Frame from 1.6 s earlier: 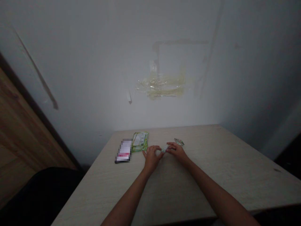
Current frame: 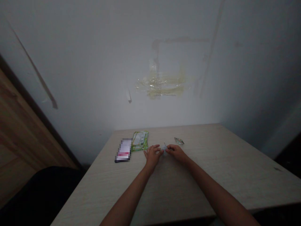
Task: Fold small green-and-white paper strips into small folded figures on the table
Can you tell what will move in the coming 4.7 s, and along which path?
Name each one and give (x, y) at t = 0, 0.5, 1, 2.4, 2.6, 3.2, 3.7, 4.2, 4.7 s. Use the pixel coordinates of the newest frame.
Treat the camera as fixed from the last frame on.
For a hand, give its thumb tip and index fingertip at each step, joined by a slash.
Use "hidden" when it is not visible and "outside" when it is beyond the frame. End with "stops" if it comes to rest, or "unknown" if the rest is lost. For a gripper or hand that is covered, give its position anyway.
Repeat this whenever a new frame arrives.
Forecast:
folded green-and-white paper piece: (179, 141) (179, 141) (179, 141) (179, 141) (178, 141) (176, 142) (174, 146) stops
right hand: (166, 150)/(166, 152) (166, 150)/(166, 153) (166, 150)/(167, 153) (167, 147)/(167, 147) (174, 143)/(173, 141) (178, 145)/(177, 139) (176, 148)/(173, 144) (174, 146)/(172, 141) (174, 143)/(170, 141)

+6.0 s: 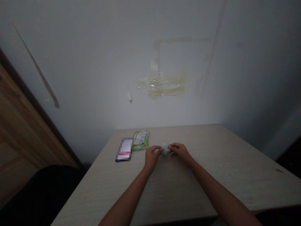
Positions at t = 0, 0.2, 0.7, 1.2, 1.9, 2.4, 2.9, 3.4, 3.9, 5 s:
left hand: (163, 149)/(163, 149) (163, 150)/(163, 149) (163, 150)/(163, 150) (164, 151)/(164, 151) (162, 150)/(164, 151) (163, 151)/(162, 148) (162, 155)/(161, 149) stops
right hand: (169, 147)/(168, 148) (169, 147)/(168, 148) (169, 147)/(169, 149) (169, 148)/(169, 150) (169, 154)/(167, 147) stops

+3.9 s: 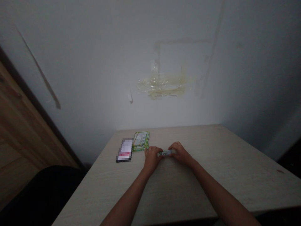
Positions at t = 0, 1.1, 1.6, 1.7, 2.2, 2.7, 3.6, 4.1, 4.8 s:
folded green-and-white paper piece: (166, 153) (165, 153) (166, 153) (166, 153) (167, 153) (172, 147) (181, 139) stops
folded green-and-white paper piece: (166, 153) (166, 153) (167, 153) (167, 153) (167, 153) (172, 147) (181, 139) stops
right hand: (170, 154)/(168, 151) (169, 154)/(167, 150) (170, 154)/(168, 151) (169, 154)/(168, 150) (169, 153)/(166, 149) (176, 147)/(174, 148) (180, 143)/(180, 143) (182, 142)/(181, 142) (178, 144)/(176, 142)

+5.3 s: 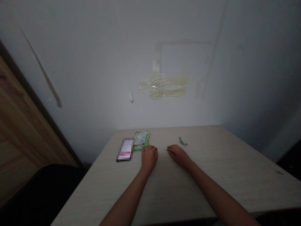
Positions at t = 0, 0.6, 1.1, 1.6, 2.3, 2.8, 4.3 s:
green-bordered white paper sheet: (142, 139) (144, 140) (146, 141) (151, 143) (162, 148) (163, 149) (164, 150)
left hand: (156, 151)/(157, 151) (154, 150)/(152, 145) (151, 149)/(151, 146) (156, 149)/(157, 150) (163, 156)/(163, 152) (163, 160)/(163, 155) (162, 151)/(159, 146)
right hand: (169, 152)/(166, 150) (169, 152)/(166, 150) (169, 152)/(166, 150) (169, 152)/(166, 150) (169, 153)/(166, 151) (169, 161)/(166, 152) (170, 150)/(172, 154)

